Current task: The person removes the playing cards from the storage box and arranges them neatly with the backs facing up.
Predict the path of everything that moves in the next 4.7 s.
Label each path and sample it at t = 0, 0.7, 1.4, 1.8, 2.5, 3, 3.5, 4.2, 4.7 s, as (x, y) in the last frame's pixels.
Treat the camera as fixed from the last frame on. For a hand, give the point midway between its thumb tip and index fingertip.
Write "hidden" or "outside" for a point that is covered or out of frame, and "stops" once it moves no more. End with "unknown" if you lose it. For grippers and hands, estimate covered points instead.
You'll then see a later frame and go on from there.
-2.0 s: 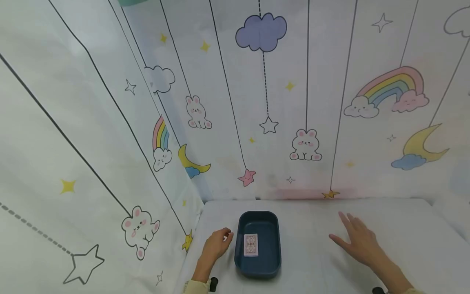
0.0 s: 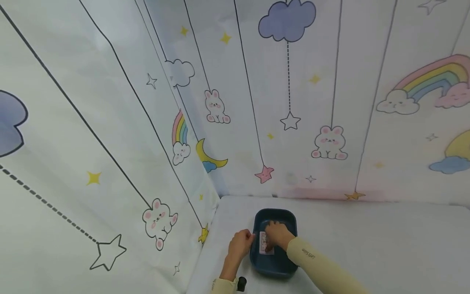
red-backed playing card: (266, 243) (266, 240) (273, 235) (282, 235) (305, 236) (322, 243) (324, 254) stops
right hand: (270, 242) (269, 231) (278, 229) (287, 227) (310, 230) (328, 238) (330, 249) stops

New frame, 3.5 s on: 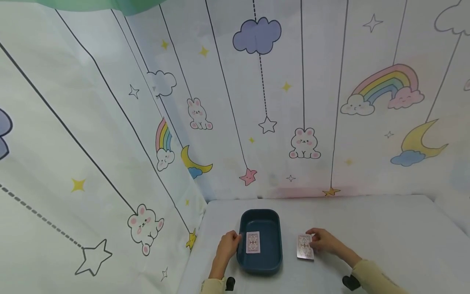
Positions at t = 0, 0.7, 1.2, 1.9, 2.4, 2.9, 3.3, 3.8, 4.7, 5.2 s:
right hand: (311, 242) (311, 245) (311, 245) (302, 234) (285, 225) (264, 224) (256, 230) (255, 237) stops

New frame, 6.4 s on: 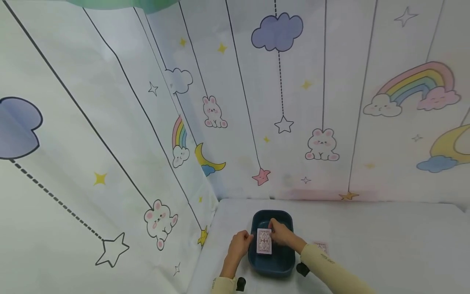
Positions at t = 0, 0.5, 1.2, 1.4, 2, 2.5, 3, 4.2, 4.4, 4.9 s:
red-backed playing card: (264, 240) (272, 239) (287, 236) (292, 237) (314, 241) (329, 250) (342, 254) stops
right hand: (272, 233) (278, 230) (294, 228) (300, 229) (321, 234) (337, 243) (348, 247) (347, 247) (342, 243) (327, 235)

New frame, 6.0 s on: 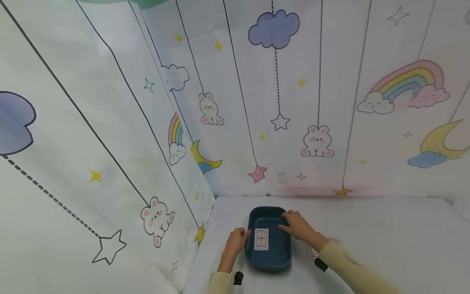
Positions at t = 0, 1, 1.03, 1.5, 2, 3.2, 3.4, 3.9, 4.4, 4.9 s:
red-backed playing card: (261, 239) (260, 239) (260, 239) (259, 238) (261, 237) (269, 231) (273, 229) (285, 228) (304, 231) (321, 234)
right hand: (282, 224) (263, 239) (263, 239) (263, 238) (263, 233) (273, 224) (277, 222) (290, 222) (308, 224) (326, 228)

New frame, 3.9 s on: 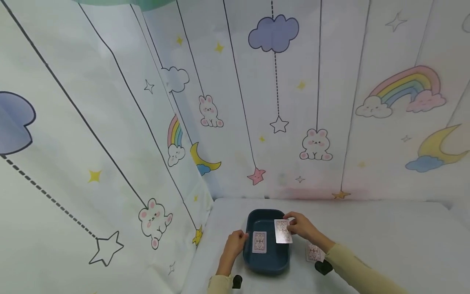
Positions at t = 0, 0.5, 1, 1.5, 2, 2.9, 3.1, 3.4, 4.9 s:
red-backed playing card: (283, 231) (301, 234) (318, 237) (341, 246) (352, 253) stops
right hand: (288, 224) (306, 227) (323, 231) (347, 240) (356, 246) (355, 251) (355, 250) (356, 246) (302, 228)

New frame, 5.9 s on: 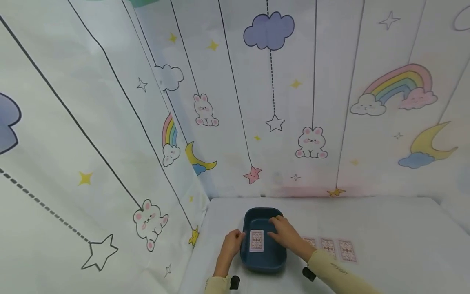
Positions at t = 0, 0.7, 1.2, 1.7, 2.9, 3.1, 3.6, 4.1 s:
red-backed playing card: (256, 240) (256, 240) (255, 240) (255, 240) (257, 238) (260, 237) (266, 235) (276, 233)
right hand: (270, 229) (258, 233) (259, 240) (259, 239) (262, 230) (265, 231) (271, 229) (280, 227)

